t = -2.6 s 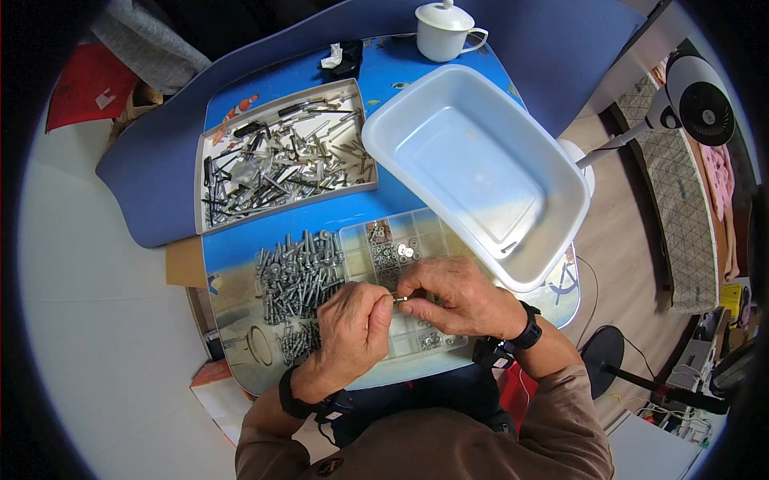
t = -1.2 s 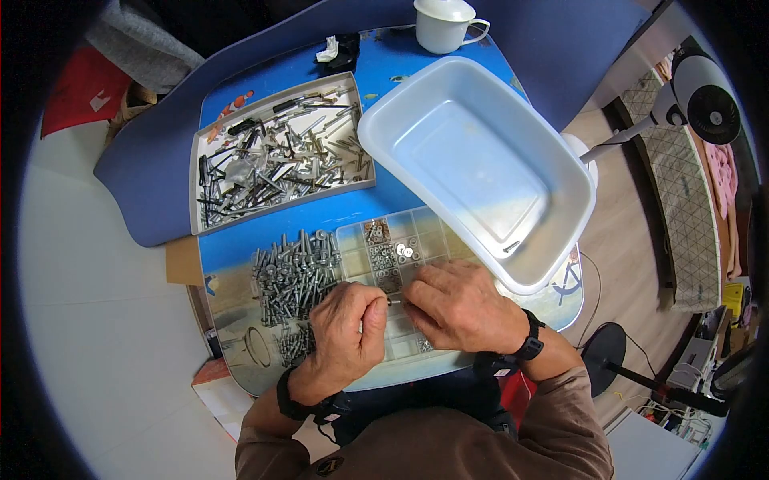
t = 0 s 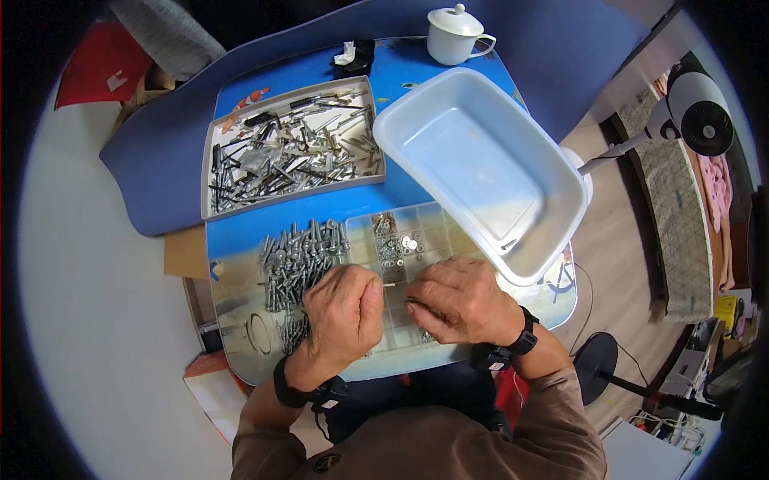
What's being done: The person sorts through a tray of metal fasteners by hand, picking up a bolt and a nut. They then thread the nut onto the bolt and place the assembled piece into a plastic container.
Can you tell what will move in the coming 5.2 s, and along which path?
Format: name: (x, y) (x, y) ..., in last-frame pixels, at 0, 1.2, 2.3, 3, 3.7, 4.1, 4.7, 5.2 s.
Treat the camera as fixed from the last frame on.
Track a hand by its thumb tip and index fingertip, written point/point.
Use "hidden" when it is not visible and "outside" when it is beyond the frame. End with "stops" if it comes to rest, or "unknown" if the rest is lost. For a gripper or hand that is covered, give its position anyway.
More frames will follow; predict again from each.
small silver bolt: (389, 284) (381, 263) (395, 267) (447, 322) (520, 293) (530, 247) (518, 227) (518, 227)
left hand: (377, 283)/(376, 286) (349, 273)/(349, 273) (351, 280)/(348, 278) (420, 336)/(413, 331) (436, 356)/(427, 348) (432, 355)/(424, 350) (432, 371)/(421, 366) (436, 373)/(424, 367)
right hand: (415, 308)/(416, 295) (424, 294)/(415, 283) (408, 297)/(394, 280) (438, 345)/(434, 322) (524, 288)/(521, 272) (533, 249)/(530, 225) (437, 321)/(420, 288) (428, 312)/(420, 301)

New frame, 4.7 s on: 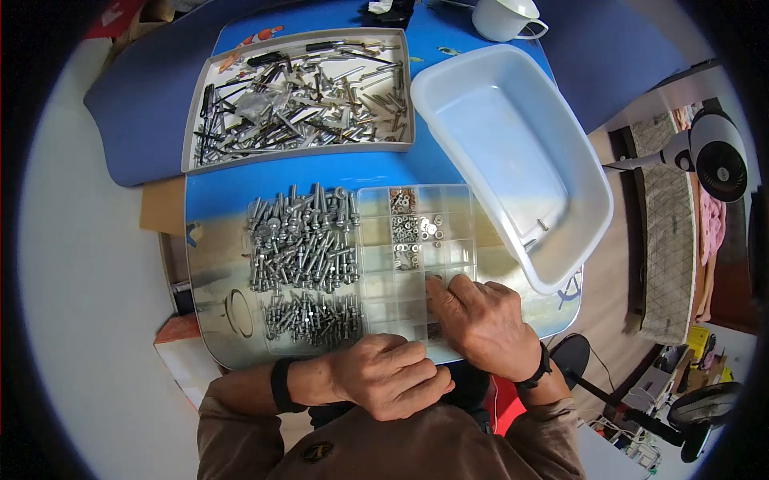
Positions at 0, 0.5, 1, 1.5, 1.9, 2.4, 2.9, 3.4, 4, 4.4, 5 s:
small silver bolt with nut: hidden hidden hidden hidden hidden hidden hidden (344, 371) (372, 374) (379, 367) (370, 378)
clear plastic compartment box of fasteners: (363, 269) (363, 269) (363, 269) (363, 269) (363, 269) (363, 269) (363, 269) (363, 269) (363, 269) (361, 270) (364, 285)
left hand: (444, 377)/(435, 372) (446, 377)/(436, 372) (441, 373)/(432, 370) (445, 397)/(439, 390) (429, 431)/(429, 429) (377, 428)/(364, 429) (340, 383)/(332, 385) (351, 372)/(340, 360) (358, 372)/(362, 373) (366, 370)/(369, 368) (357, 382)/(360, 379)
right hand: (450, 319)/(437, 281) (439, 307)/(434, 295) (461, 305)/(454, 281) (455, 321)/(441, 292) (404, 382)/(385, 352) (353, 349)/(345, 323) (356, 343)/(357, 330) (357, 374)/(358, 359) (440, 378)/(435, 363) (450, 363)/(441, 354) (439, 382)/(427, 367)

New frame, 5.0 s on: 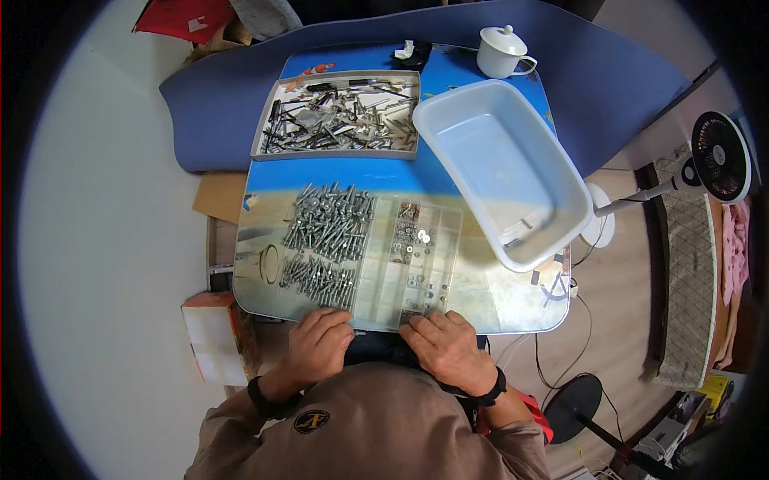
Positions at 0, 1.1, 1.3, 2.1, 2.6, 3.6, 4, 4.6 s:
small silver bolt with nut: (359, 332) hidden hidden (418, 289) (416, 284) (413, 291) (416, 302) (415, 312)
left hand: (349, 336)/(350, 328) (363, 328)/(362, 321) (386, 312)/(385, 302) (404, 294)/(403, 286) (405, 290)/(402, 285) (403, 297)/(399, 292) (409, 311)/(405, 298) (408, 314)/(400, 308)
right hand: (417, 347)/(407, 327) (403, 358)/(392, 340) (401, 334)/(409, 313) (417, 297)/(416, 286) (413, 291)/(417, 280) (414, 296)/(417, 289) (419, 306)/(420, 299) (419, 317)/(420, 311)

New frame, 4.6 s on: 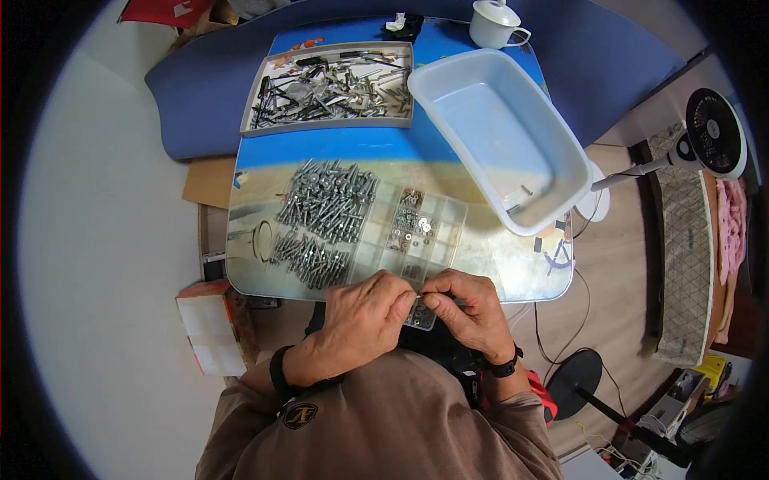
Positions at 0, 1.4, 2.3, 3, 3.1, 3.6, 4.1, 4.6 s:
small silver bolt with nut: (421, 295) (412, 296) (415, 289) (415, 288) (416, 288) (413, 285) stops
right hand: (425, 300)/(425, 293) (414, 301)/(418, 296) (414, 297)/(418, 290) (411, 296)/(416, 287) (411, 298)/(416, 287) (415, 292)/(414, 280) stops

